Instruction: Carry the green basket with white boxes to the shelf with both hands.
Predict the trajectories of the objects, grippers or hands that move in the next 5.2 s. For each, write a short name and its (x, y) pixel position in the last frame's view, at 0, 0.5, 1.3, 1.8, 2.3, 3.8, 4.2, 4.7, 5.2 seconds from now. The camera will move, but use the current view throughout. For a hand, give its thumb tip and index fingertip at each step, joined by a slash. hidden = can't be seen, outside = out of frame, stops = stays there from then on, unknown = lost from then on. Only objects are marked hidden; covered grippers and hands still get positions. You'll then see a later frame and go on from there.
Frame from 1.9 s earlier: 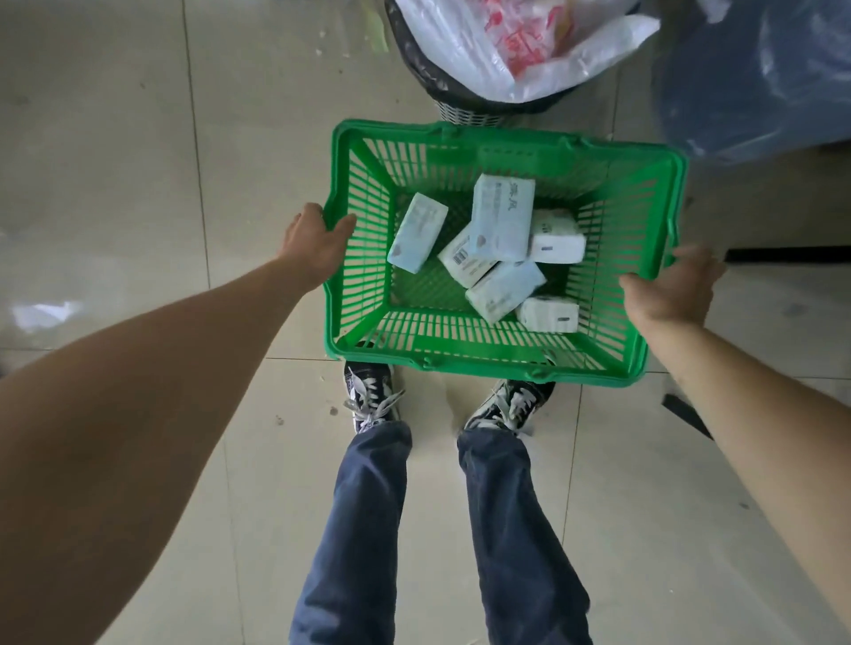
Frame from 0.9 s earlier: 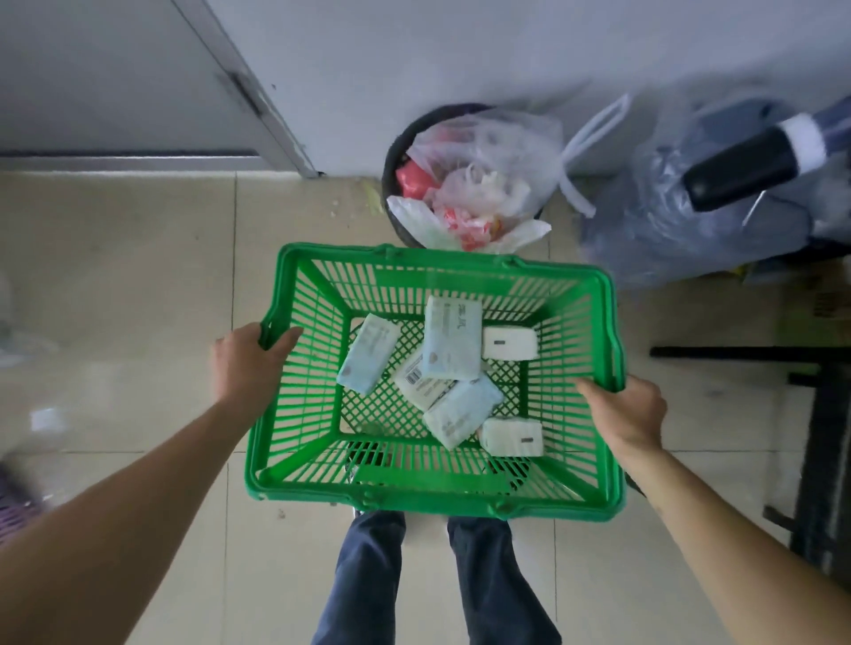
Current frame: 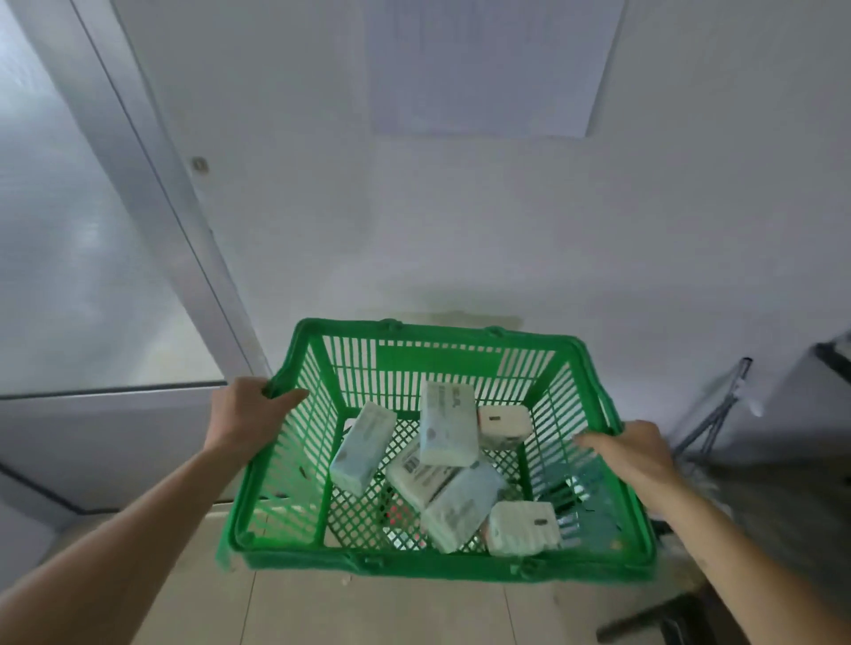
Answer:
green plastic shopping basket: (439, 452) (618, 396) hidden hidden hidden hidden hidden hidden hidden
pale blue-white tissue pack: (363, 447) (527, 387) hidden hidden hidden hidden hidden hidden hidden
small white tissue pack with black label: (523, 527) (784, 542) hidden hidden hidden hidden hidden hidden hidden
pale blue-white tissue pack with lettering: (448, 423) (658, 376) hidden hidden hidden hidden hidden hidden hidden
crumpled pale blue-white tissue pack: (463, 504) (690, 492) hidden hidden hidden hidden hidden hidden hidden
white tissue pack with barcode: (418, 473) (620, 448) hidden hidden hidden hidden hidden hidden hidden
white and orange tissue pack: (504, 424) (730, 396) hidden hidden hidden hidden hidden hidden hidden
left hand: (304, 391)/(278, 420) (448, 269)/(395, 302) unknown
right hand: (570, 437)/(594, 455) outside unknown

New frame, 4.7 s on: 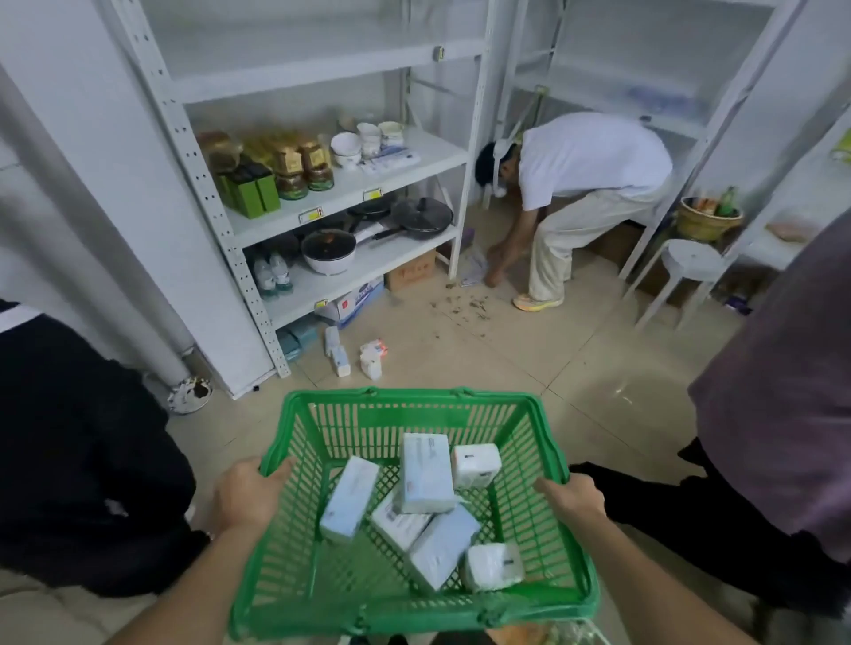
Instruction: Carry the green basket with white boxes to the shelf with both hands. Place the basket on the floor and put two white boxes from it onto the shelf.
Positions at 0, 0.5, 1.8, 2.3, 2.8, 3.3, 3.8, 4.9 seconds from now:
green plastic shopping basket: (415, 512) (450, 378) (451, 232) (432, 213) (428, 215) (431, 261) (418, 294) (415, 296)
pale blue-white tissue pack: (348, 499) (401, 370) (419, 233) (403, 221) (403, 226) (410, 271) (402, 304) (394, 320)
small white tissue pack with black label: (493, 565) (509, 420) (492, 245) (470, 218) (462, 216) (456, 258) (444, 293) (440, 312)
pale blue-white tissue pack with lettering: (427, 472) (457, 366) (450, 235) (428, 218) (422, 222) (425, 264) (413, 297) (408, 303)
crumpled pale blue-white tissue pack: (443, 545) (470, 412) (466, 252) (448, 230) (443, 230) (443, 271) (431, 303) (425, 322)
white tissue pack with barcode: (399, 520) (438, 388) (444, 239) (427, 221) (424, 224) (427, 267) (416, 301) (410, 317)
white and orange tissue pack: (476, 464) (495, 369) (473, 235) (447, 215) (438, 216) (437, 257) (424, 289) (423, 302)
left hand: (294, 462)/(281, 491) (360, 336)/(352, 354) (386, 222)/(384, 229) (373, 218)/(375, 226) (378, 225)/(380, 228) (392, 279)/(393, 284) (383, 312)/(380, 320) (401, 324)/(388, 327)
right hand: (533, 483)/(550, 498) (541, 376)/(554, 388) (504, 229)/(513, 233) (475, 203)/(483, 205) (463, 205)/(470, 210) (459, 248)/(464, 249) (444, 279)/(447, 279) (430, 306)/(440, 310)

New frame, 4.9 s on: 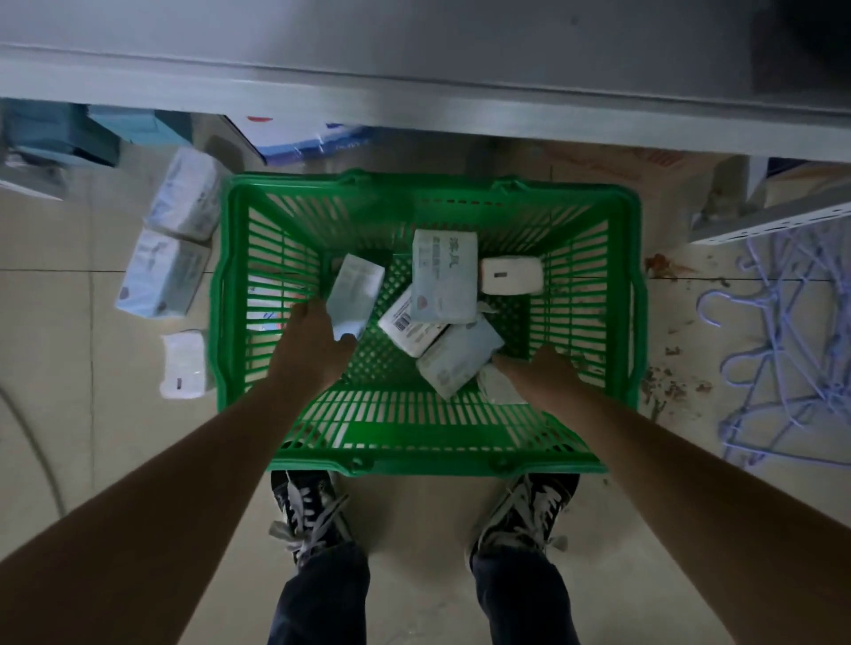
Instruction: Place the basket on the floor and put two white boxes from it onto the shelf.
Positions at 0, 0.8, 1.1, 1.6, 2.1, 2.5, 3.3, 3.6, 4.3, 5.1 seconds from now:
pale blue-white tissue pack: (352, 297) (342, 312) (347, 340) (251, 343) hidden hidden hidden hidden hidden hidden
small white tissue pack with black label: (503, 384) (476, 402) (491, 398) (536, 341) hidden hidden hidden hidden hidden hidden
left hand: (349, 336)/(317, 303) (352, 347)/(315, 321) (347, 365)/(320, 336) (224, 406)/(256, 371) unknown
right hand: (492, 349)/(521, 366) (472, 385)/(488, 397) (482, 400)/(492, 402) (527, 306)/(515, 278) unknown

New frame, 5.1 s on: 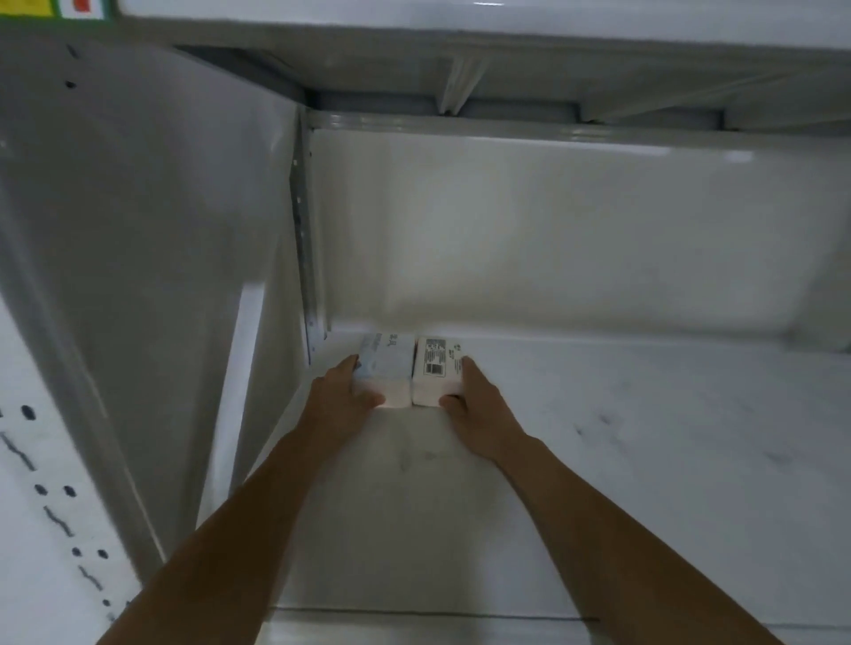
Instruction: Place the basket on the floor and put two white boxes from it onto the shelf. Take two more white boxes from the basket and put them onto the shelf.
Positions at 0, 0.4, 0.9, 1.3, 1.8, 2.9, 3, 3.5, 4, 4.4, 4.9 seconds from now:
left hand: (380, 398)/(364, 367) (382, 437)/(320, 390) outside outside outside outside outside outside outside outside outside
right hand: (449, 400)/(466, 367) (485, 431)/(515, 390) outside outside outside outside outside outside outside outside outside

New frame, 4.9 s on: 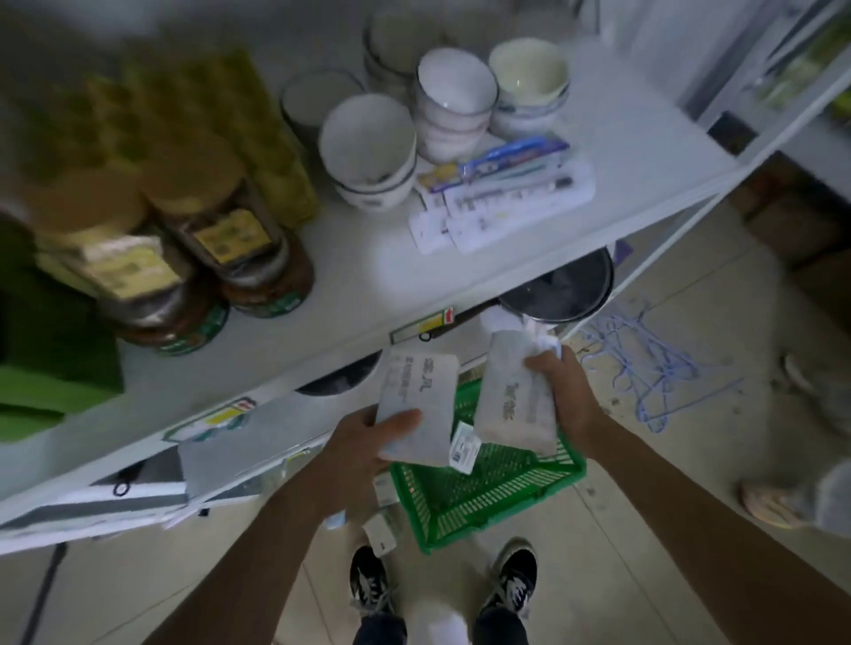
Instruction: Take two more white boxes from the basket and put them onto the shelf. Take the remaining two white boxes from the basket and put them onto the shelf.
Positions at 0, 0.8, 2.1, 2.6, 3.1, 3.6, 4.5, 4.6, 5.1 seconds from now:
pale blue-white tissue pack with lettering: (418, 407) (59, 312) hidden hidden hidden hidden hidden hidden hidden
crumpled pale blue-white tissue pack: (519, 387) (470, 193) hidden hidden hidden hidden hidden hidden hidden
right hand: (521, 364)/(525, 357) (454, 13)/(438, 27) unknown

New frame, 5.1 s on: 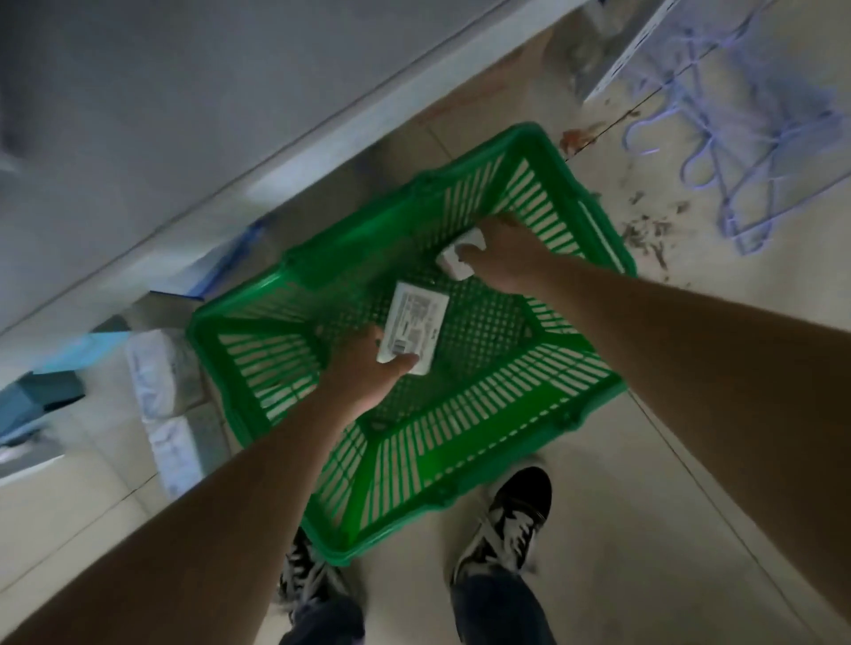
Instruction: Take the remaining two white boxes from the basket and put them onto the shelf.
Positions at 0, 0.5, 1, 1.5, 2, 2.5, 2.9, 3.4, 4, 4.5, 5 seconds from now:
white tissue pack with barcode: (414, 327) (415, 328) (403, 348) (376, 353) (327, 243) hidden hidden hidden hidden hidden hidden
white and orange tissue pack: (463, 254) (477, 292) (467, 316) (463, 325) (562, 175) hidden hidden hidden hidden hidden hidden
left hand: (415, 355)/(386, 339) (426, 349)/(396, 339) (418, 368)/(398, 359) (388, 379)/(374, 364) (336, 301)/(332, 272) unknown
right hand: (459, 244)/(477, 225) (461, 297)/(487, 268) (436, 316)/(478, 299) (437, 338)/(447, 317) (505, 195)/(507, 163) unknown

